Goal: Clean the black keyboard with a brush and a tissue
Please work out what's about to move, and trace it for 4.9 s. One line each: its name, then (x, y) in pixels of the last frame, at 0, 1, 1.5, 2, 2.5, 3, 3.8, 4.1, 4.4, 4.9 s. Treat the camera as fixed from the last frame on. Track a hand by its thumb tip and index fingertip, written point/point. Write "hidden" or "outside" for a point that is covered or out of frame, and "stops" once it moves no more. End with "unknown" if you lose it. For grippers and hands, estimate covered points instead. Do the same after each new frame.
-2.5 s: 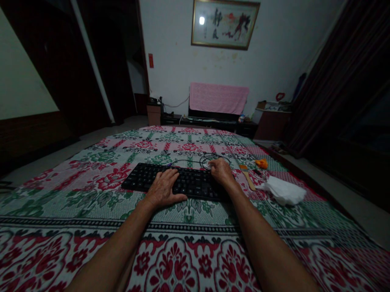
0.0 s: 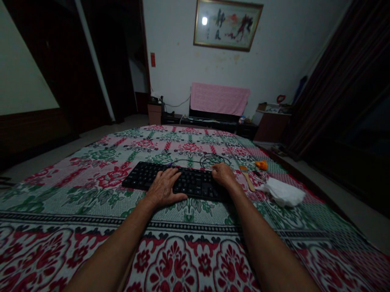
small crumpled white tissue: (214, 170) (204, 171) (198, 175) (195, 178) (197, 182) (195, 181) (209, 173) (198, 184) (194, 188) (195, 186)
left hand: (185, 197)/(181, 174) (186, 196)/(188, 179) stops
right hand: (215, 171)/(211, 169) (208, 174)/(203, 172) (205, 177)/(199, 176) (202, 179)/(197, 178) (205, 183)/(198, 183) (203, 184)/(197, 183) (210, 175)/(206, 176) (204, 185)/(201, 187) stops

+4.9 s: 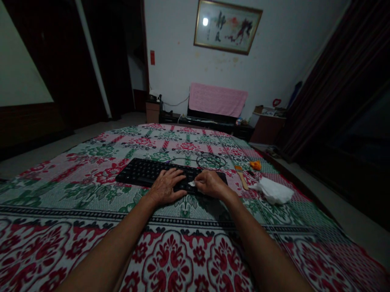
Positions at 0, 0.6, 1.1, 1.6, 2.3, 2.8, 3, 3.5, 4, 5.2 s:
small crumpled white tissue: (192, 183) (192, 182) (197, 184) (201, 173) (194, 178) (196, 173) (202, 174) (202, 171) (205, 169) (211, 169)
right hand: (199, 183)/(196, 185) (198, 182)/(195, 184) (203, 185)/(200, 186) (206, 174)/(203, 174) (201, 181)/(198, 181) (203, 176)/(198, 174) (209, 175)/(204, 173) (208, 174)/(203, 172) (213, 172)/(207, 169) (217, 172)/(212, 169)

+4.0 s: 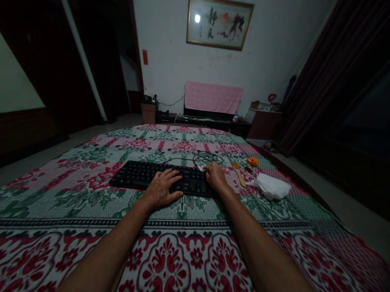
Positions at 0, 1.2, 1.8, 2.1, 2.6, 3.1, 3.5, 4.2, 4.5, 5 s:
small crumpled white tissue: (202, 168) (208, 167) (209, 167) (208, 171) (206, 169) (197, 170) (195, 178) (190, 178) (192, 186) (190, 192)
right hand: (209, 171)/(204, 168) (213, 170)/(209, 168) (216, 170)/(212, 167) (212, 171)/(209, 171) (210, 171)/(205, 170) (203, 173)/(199, 173) (201, 177)/(198, 178) (196, 181)/(191, 180) (197, 185)/(193, 187) (196, 188)/(191, 191)

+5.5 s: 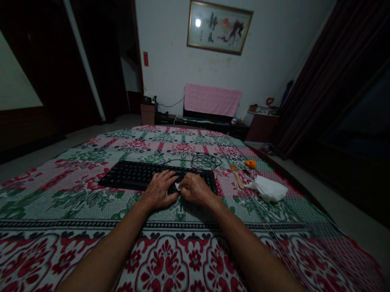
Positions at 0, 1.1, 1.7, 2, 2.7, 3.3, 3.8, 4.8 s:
small crumpled white tissue: (179, 186) (205, 174) (213, 176) (210, 171) (209, 175) (201, 164) (201, 167) (201, 174)
right hand: (184, 189)/(180, 189) (209, 176)/(206, 176) (216, 176)/(214, 179) (214, 175)/(210, 173) (213, 177)/(211, 179) (204, 167)/(200, 166) (204, 168)/(201, 168) (208, 177)/(203, 174)

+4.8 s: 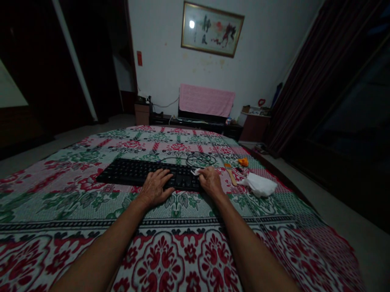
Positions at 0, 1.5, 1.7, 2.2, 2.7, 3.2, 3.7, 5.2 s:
small crumpled white tissue: (196, 172) (193, 176) (191, 181) (194, 184) (201, 174) (201, 177) (196, 180) (205, 179)
right hand: (203, 175)/(198, 173) (199, 179)/(194, 178) (198, 182)/(194, 185) (200, 184)/(197, 188) (208, 178)/(203, 175) (206, 180)/(201, 181) (203, 181)/(199, 185) (210, 178)/(208, 182)

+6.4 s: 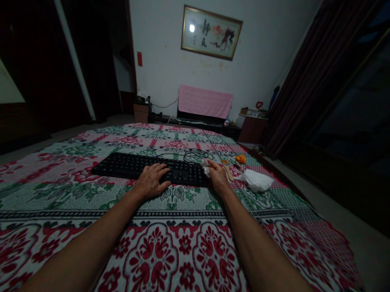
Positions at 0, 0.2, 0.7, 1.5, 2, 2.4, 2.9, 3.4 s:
small crumpled white tissue: (206, 167) (200, 165) (192, 166) (189, 172) (190, 168) (192, 165) (193, 162) (197, 162)
right hand: (208, 168)/(203, 161) (204, 166)/(198, 163) (196, 168)/(191, 164) (194, 173)/(190, 172) (194, 171)/(190, 170) (196, 167)/(193, 166) (196, 164)/(194, 163) (200, 164)/(198, 163)

